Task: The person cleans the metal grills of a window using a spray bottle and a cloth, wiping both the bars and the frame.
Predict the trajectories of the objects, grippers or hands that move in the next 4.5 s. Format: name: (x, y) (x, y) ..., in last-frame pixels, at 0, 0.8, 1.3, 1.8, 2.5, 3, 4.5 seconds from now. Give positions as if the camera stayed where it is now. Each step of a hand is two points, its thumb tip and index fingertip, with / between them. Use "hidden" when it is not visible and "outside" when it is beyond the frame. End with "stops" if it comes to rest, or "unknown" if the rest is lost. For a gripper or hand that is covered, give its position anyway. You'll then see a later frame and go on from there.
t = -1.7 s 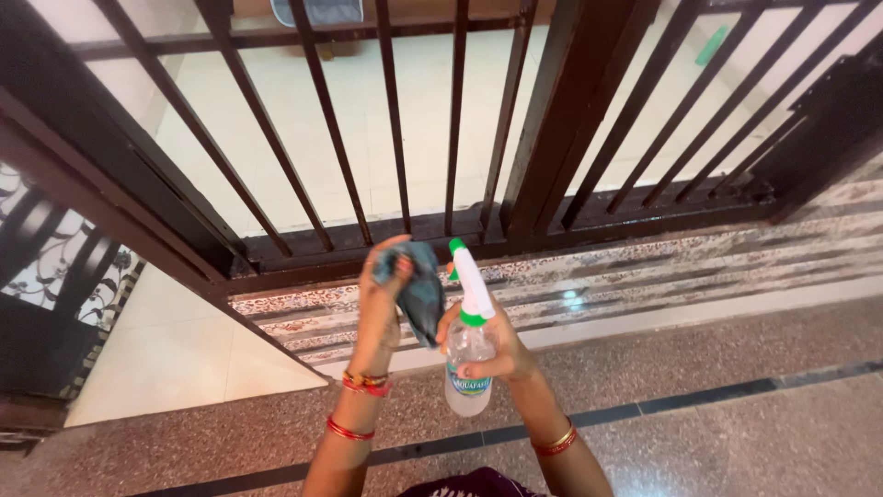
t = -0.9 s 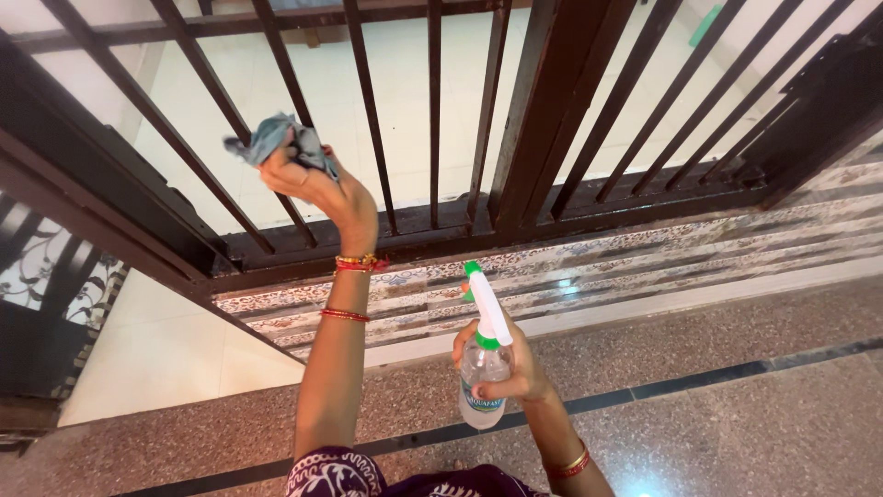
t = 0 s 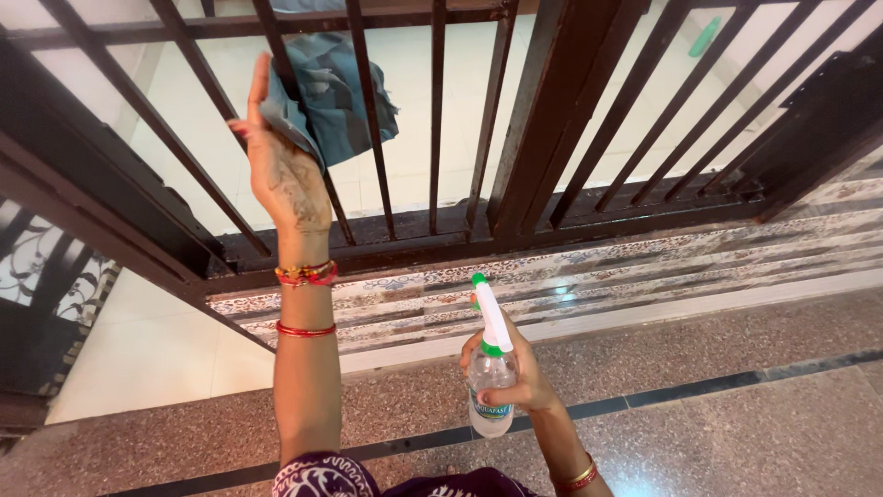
clear spray bottle with white and green trigger: (491, 367) (486, 366) (470, 374) (476, 386) (474, 389) (481, 384) (500, 403)
blue-grey cloth: (331, 99) (361, 151) (384, 222) (390, 222) (381, 209) (284, 286) (432, 230)
left hand: (245, 111)/(264, 66) (313, 115)/(327, 87) (356, 207)/(368, 203) (384, 220)/(368, 195) (352, 215)/(356, 208) (260, 306)/(262, 298) (463, 264)/(466, 232)
right hand: (481, 398)/(474, 301) (477, 398)/(470, 300) (457, 406)/(451, 308) (465, 416)/(460, 318) (463, 419)/(459, 320) (469, 414)/(464, 318) (483, 432)/(490, 336)

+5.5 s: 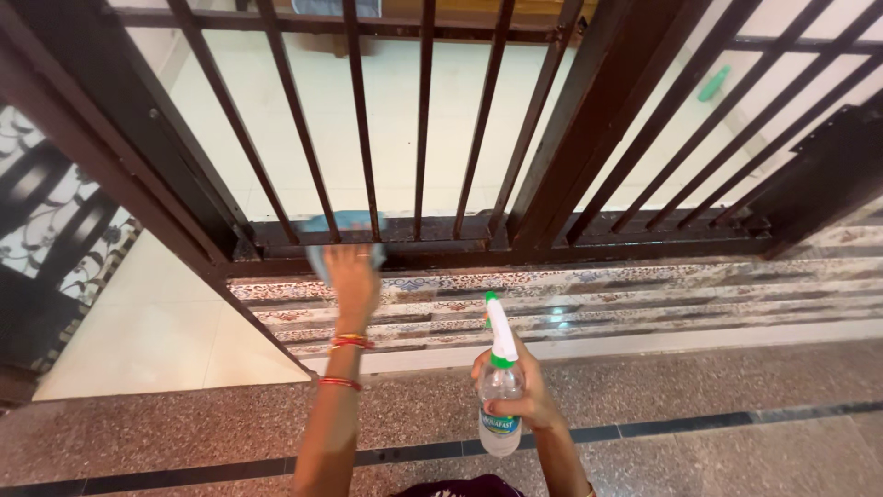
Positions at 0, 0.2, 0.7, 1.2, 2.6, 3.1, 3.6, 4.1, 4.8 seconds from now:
clear spray bottle with white and green trigger: (502, 380) (492, 386) (509, 364) (504, 328) (457, 364) (520, 339) (584, 339) (570, 322) (559, 344)
blue-grey cloth: (344, 242) (420, 242) (373, 244) (305, 248) (411, 247) (319, 233) (450, 263) (429, 70) (431, 216)
left hand: (366, 261)/(367, 246) (435, 266)/(444, 241) (391, 266)/(395, 241) (330, 260)/(325, 239) (418, 283)/(440, 242) (337, 259)/(338, 238) (452, 261)/(444, 245) (460, 127)/(461, 83) (429, 222)/(417, 201)
right hand: (488, 405)/(486, 322) (479, 413)/(474, 323) (493, 392)/(487, 344) (499, 358)/(493, 264) (435, 384)/(448, 334) (502, 360)/(525, 297) (568, 364)/(568, 323) (564, 352)/(545, 265) (553, 374)/(532, 307)

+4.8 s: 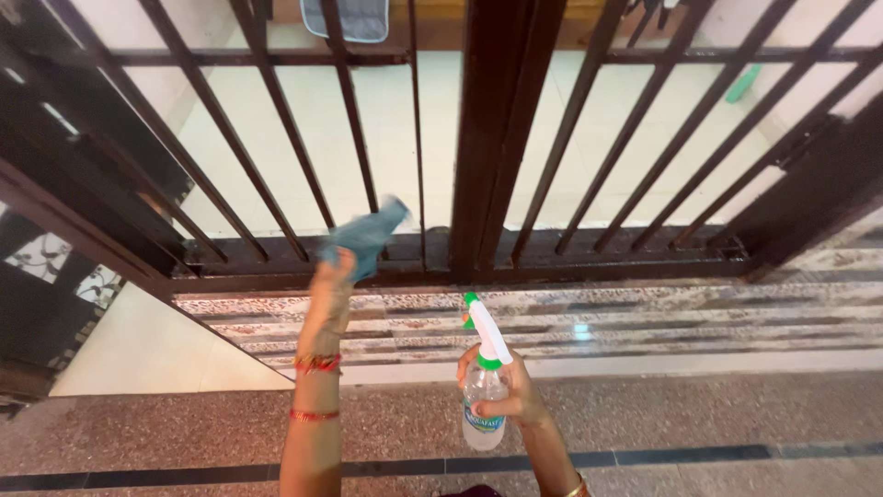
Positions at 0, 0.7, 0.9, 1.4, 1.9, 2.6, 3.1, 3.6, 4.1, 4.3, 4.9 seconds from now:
clear spray bottle with white and green trigger: (486, 378) (449, 377) (434, 376) (407, 381) (391, 391) (388, 394) (381, 393) (382, 395) stops
blue-grey cloth: (364, 239) (329, 169) (352, 215) (123, 184) (287, 224) (186, 133) (254, 255) (128, 116) (226, 247) (151, 248) (71, 124)
left hand: (358, 246)/(354, 222) (329, 194)/(332, 175) (342, 240)/(352, 219) (184, 219)/(159, 174) (292, 254)/(293, 213) (192, 166)/(202, 119) (248, 274)/(260, 261) (138, 164)/(138, 107) (226, 270)/(231, 238) (136, 244)/(150, 227) (91, 160)/(83, 110)
right hand: (475, 410)/(463, 337) (436, 407)/(429, 356) (424, 407)/(414, 348) (394, 414)/(388, 363) (378, 420)/(371, 357) (373, 424)/(366, 372) (369, 425)/(364, 370) (370, 425)/(361, 376) (363, 428)/(359, 367) (365, 430)/(363, 359) (368, 427)/(368, 354)

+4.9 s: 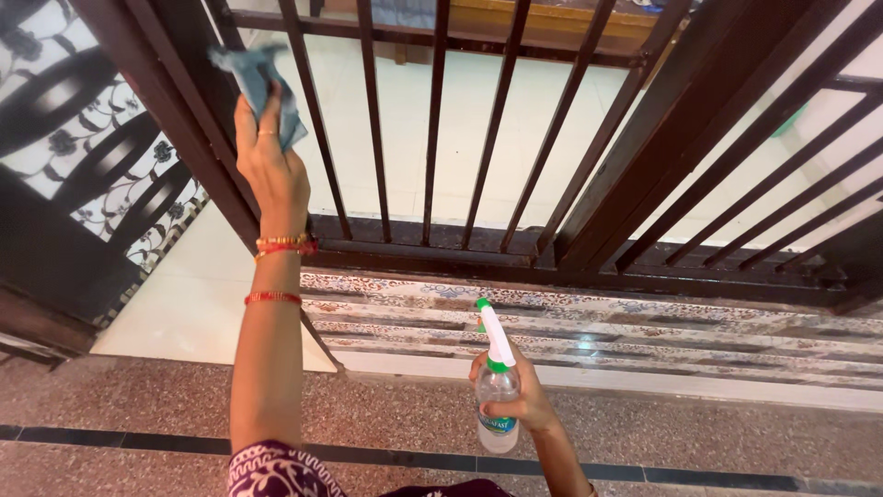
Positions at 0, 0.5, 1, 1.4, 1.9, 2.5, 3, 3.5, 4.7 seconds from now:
clear spray bottle with white and green trigger: (498, 382) (506, 390) (535, 390) (559, 397) (577, 394) (584, 394) (592, 390) (593, 394) (565, 395)
blue-grey cloth: (263, 92) (320, 234) (343, 236) (354, 250) (491, 253) (334, 239) (461, 243) (439, 272) (438, 274)
left hand: (270, 128)/(277, 80) (317, 259)/(328, 228) (351, 272)/(353, 231) (372, 266)/(363, 234) (493, 280)/(501, 257) (348, 261)/(348, 253) (466, 269)/(471, 267) (442, 280)/(458, 252) (440, 284)/(443, 256)
right hand: (481, 408)/(478, 338) (490, 417)/(487, 336) (519, 416)/(513, 347) (544, 421)/(539, 343) (562, 416)/(558, 338) (567, 418)/(567, 338) (575, 413)/(575, 335) (574, 417)/(575, 340) (548, 418)/(556, 338)

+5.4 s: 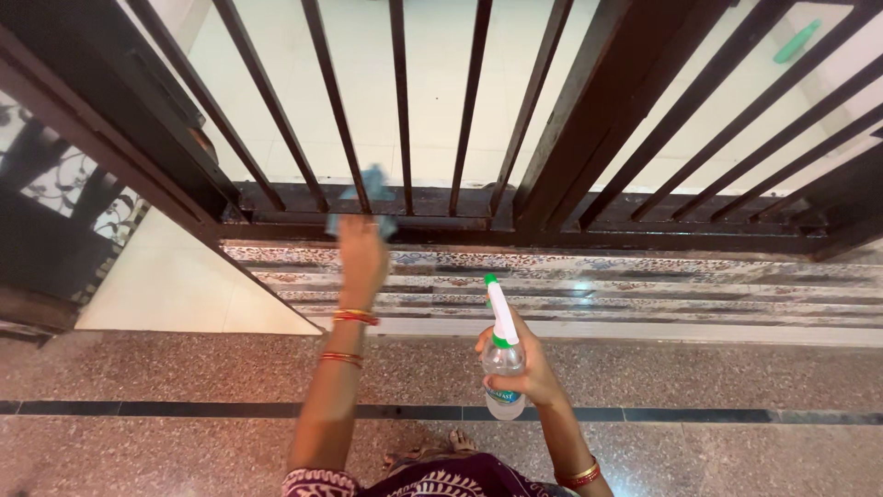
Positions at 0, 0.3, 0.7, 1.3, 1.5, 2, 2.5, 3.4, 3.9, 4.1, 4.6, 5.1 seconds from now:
clear spray bottle with white and green trigger: (502, 356) (503, 356) (506, 358) (554, 359) (572, 351) (568, 337) (557, 347) (560, 307) (531, 292) (527, 289) (522, 280) (505, 283)
blue-grey cloth: (363, 206) (444, 231) (485, 309) (532, 326) (549, 316) (543, 303) (535, 312) (535, 271) (486, 259) (496, 263) (567, 250) (553, 251)
left hand: (375, 228)/(372, 227) (443, 264)/(459, 230) (476, 316)/(483, 326) (435, 465)/(465, 421) (391, 483)/(420, 433) (328, 453)/(323, 381) outside (508, 319)/(503, 258) (498, 266)/(501, 245) (523, 295)/(495, 252) (562, 324)/(507, 258) (528, 293)/(507, 260)
right hand: (484, 380)/(493, 299) (482, 385)/(485, 310) (496, 386)/(493, 314) (537, 384)/(543, 306) (559, 377)/(561, 313) (556, 363)/(553, 304) (545, 373)/(554, 299) (548, 335)/(549, 259) (519, 321)/(519, 231) (512, 310)/(512, 233) (498, 292)/(563, 234) (541, 303)/(566, 240)

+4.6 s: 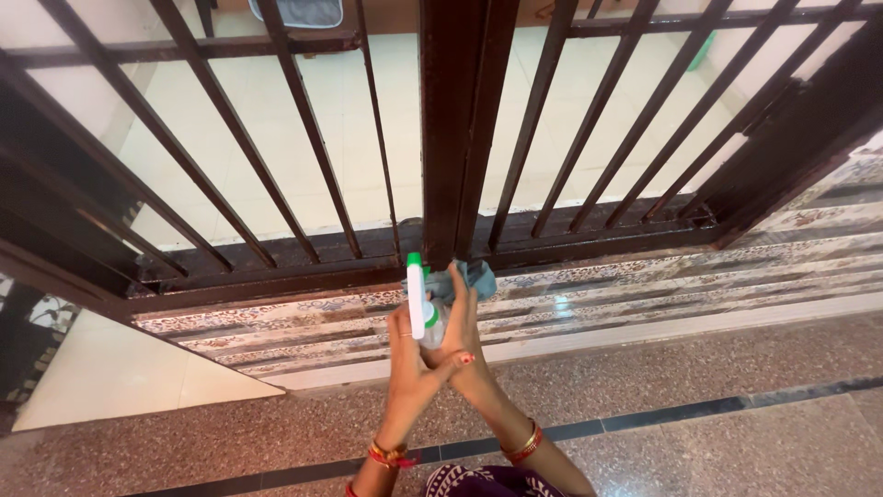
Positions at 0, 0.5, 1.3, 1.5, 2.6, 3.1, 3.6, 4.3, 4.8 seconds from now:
clear spray bottle with white and green trigger: (426, 318) (413, 322) (318, 240) (324, 229) (362, 209) stops
blue-grey cloth: (466, 282) (447, 285) (492, 316) (477, 278) (479, 150) (519, 151) (482, 77) (472, 131) (465, 134)
left hand: (470, 356)/(411, 297) (436, 329)/(413, 299) (353, 272)/(315, 203) (350, 246)/(315, 171) (379, 230)/(367, 173) (382, 229)/(373, 184) (381, 230)/(375, 182) (383, 232)/(369, 173) (382, 233)/(377, 194)
right hand: (407, 332)/(458, 267) (441, 339)/(459, 273) (496, 332)/(503, 320) (490, 269)/(500, 267) (477, 167)/(492, 146) (498, 161)/(525, 158) (464, 105)/(482, 81) (432, 144)/(472, 136) (418, 147)/(493, 116)

